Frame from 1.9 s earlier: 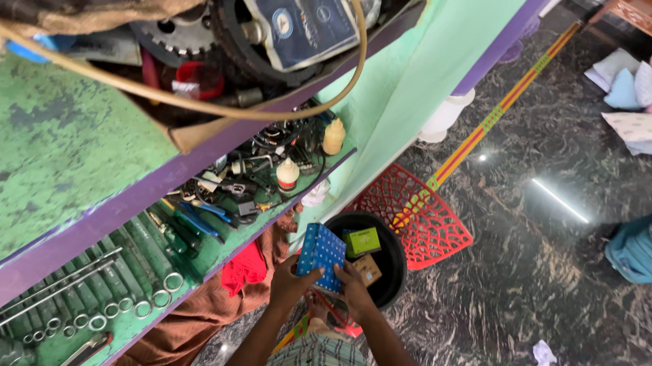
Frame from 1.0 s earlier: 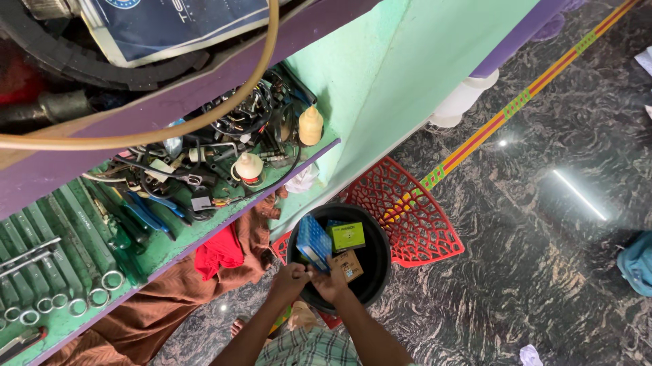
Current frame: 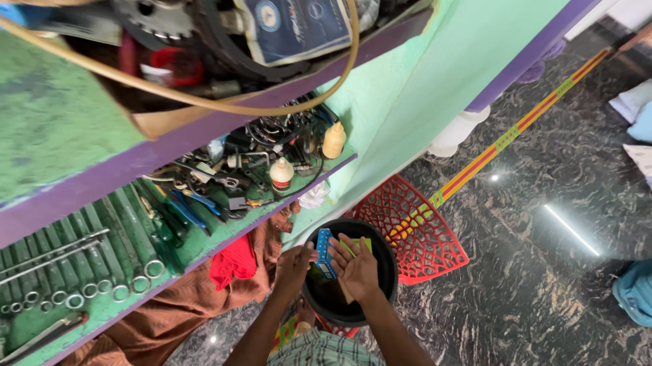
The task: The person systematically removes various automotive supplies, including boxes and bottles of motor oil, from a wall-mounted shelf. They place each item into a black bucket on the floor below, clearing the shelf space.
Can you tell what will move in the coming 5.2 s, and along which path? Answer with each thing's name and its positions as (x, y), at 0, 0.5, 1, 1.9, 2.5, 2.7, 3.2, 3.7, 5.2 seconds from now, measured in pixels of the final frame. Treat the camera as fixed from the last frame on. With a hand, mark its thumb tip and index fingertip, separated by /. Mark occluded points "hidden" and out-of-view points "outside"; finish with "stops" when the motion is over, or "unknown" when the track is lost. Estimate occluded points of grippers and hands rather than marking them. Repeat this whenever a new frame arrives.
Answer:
left hand: (310, 247)/(315, 254) (230, 271)/(227, 252) outside unknown
right hand: (363, 239)/(341, 236) (288, 255)/(263, 227) outside unknown

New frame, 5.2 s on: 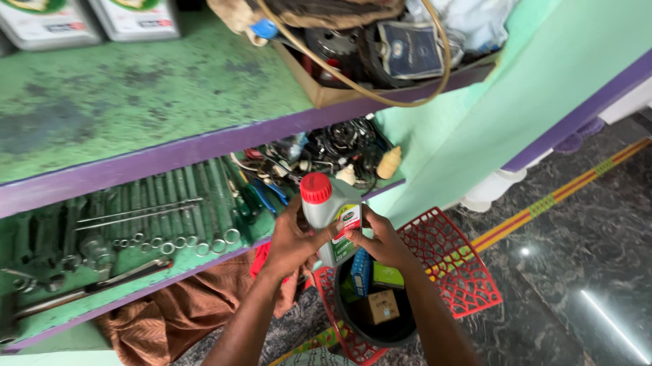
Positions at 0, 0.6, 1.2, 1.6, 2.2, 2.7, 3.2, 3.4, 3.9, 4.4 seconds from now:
Castrol Activ oil bottle: (333, 217) (335, 251) (356, 268) (359, 280) (388, 260) (387, 247) stops
left hand: (340, 227)/(324, 196) (347, 253)/(324, 235) (374, 269)/(347, 254) (374, 279)/(357, 262) (378, 262)/(367, 244) (359, 276)/(351, 264) (369, 267)/(362, 261) (368, 265)/(366, 262) (358, 255)/(354, 230) (241, 263)/(217, 215)
right hand: (346, 234)/(345, 212) (379, 294)/(378, 284) (360, 297)/(373, 276) (367, 304)/(377, 285) (399, 266)/(408, 256) (383, 264)/(394, 253) (397, 257)/(398, 254) (411, 257)/(403, 252) (407, 236)/(373, 218) (280, 240)/(248, 189)

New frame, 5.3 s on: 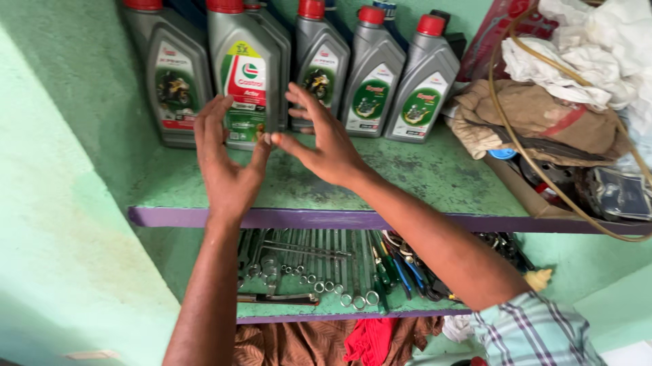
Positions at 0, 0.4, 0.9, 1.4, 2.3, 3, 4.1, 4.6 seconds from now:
Castrol Activ oil bottle: (246, 79) (244, 76) (277, 95) (320, 125) (462, 339) outside outside outside
left hand: (266, 140)/(231, 98) (262, 149)/(220, 100) (268, 150)/(240, 107) (259, 131)/(264, 137) (469, 340)/(450, 308) outside/(449, 345) outside outside
right hand: (276, 143)/(295, 83) (268, 156)/(283, 88) (275, 133)/(310, 77) (341, 147)/(362, 102) (485, 359)/(488, 332) outside outside outside

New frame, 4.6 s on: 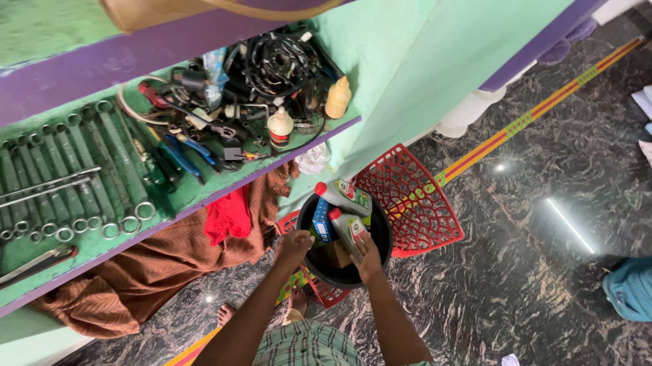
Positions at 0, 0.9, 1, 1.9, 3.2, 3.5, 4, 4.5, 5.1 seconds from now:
Castrol Activ oil bottle: (351, 233) (361, 248) stops
left hand: (313, 238)/(309, 235) (205, 278)/(185, 236) (156, 299)/(125, 249) unknown
right hand: (368, 232)/(360, 229) (258, 242)/(231, 214) (206, 263)/(189, 218) unknown

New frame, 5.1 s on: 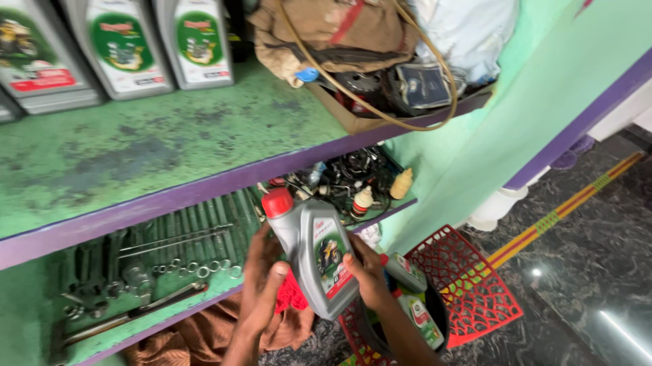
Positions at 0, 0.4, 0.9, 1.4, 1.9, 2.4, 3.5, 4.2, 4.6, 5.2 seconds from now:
grey Power oil bottle with motorcycle label: (316, 254) (385, 291) (399, 299) (395, 323) (407, 317) (398, 314) (365, 322) stops
grey Krystal oil bottle with green label: (197, 37) (197, 37) (197, 37) (197, 37) (197, 37) (197, 37) (197, 37) (197, 37) (200, 5) (205, 19)
left hand: (289, 261)/(266, 224) (387, 283)/(370, 264) (406, 296)/(382, 275) (383, 308)/(370, 310) (396, 308)/(383, 291) (389, 315)/(378, 307) (282, 237)/(255, 198) (185, 103)/(127, 8) (186, 114)/(138, 29) (188, 122)/(143, 38)
right hand: (347, 256)/(340, 231) (405, 295)/(399, 280) (419, 318)/(416, 311) (416, 337)/(410, 340) (415, 335)/(429, 334) (412, 326)/(420, 327) (307, 240)/(298, 193) (198, 36)/outside (199, 71)/outside (198, 65)/(239, 1)

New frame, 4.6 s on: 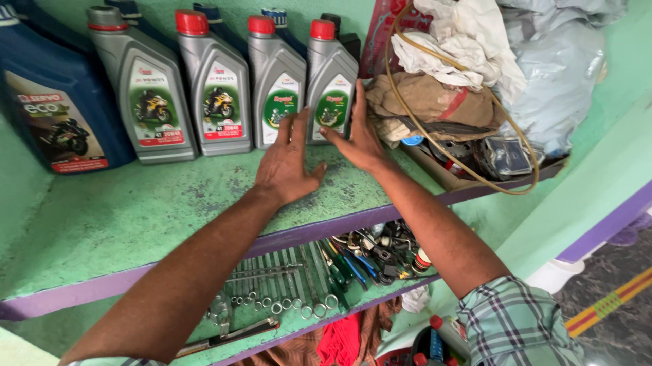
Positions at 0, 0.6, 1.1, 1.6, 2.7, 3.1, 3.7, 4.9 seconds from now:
grey Krystal oil bottle with green label: (330, 84) (330, 94) (345, 85) (372, 104) (450, 316) (451, 338) outside (481, 364)
left hand: (323, 169)/(305, 105) (324, 175)/(302, 111) (344, 157)/(298, 106) (353, 194)/(325, 119) (473, 322)/(447, 292) (468, 342)/(445, 320) (476, 363)/(454, 342) (453, 365)/(445, 360)
right hand: (324, 133)/(364, 80) (327, 129)/(362, 83) (370, 119)/(372, 89) (396, 141)/(387, 120) (461, 335)/(458, 315) (476, 365)/(465, 361) outside outside

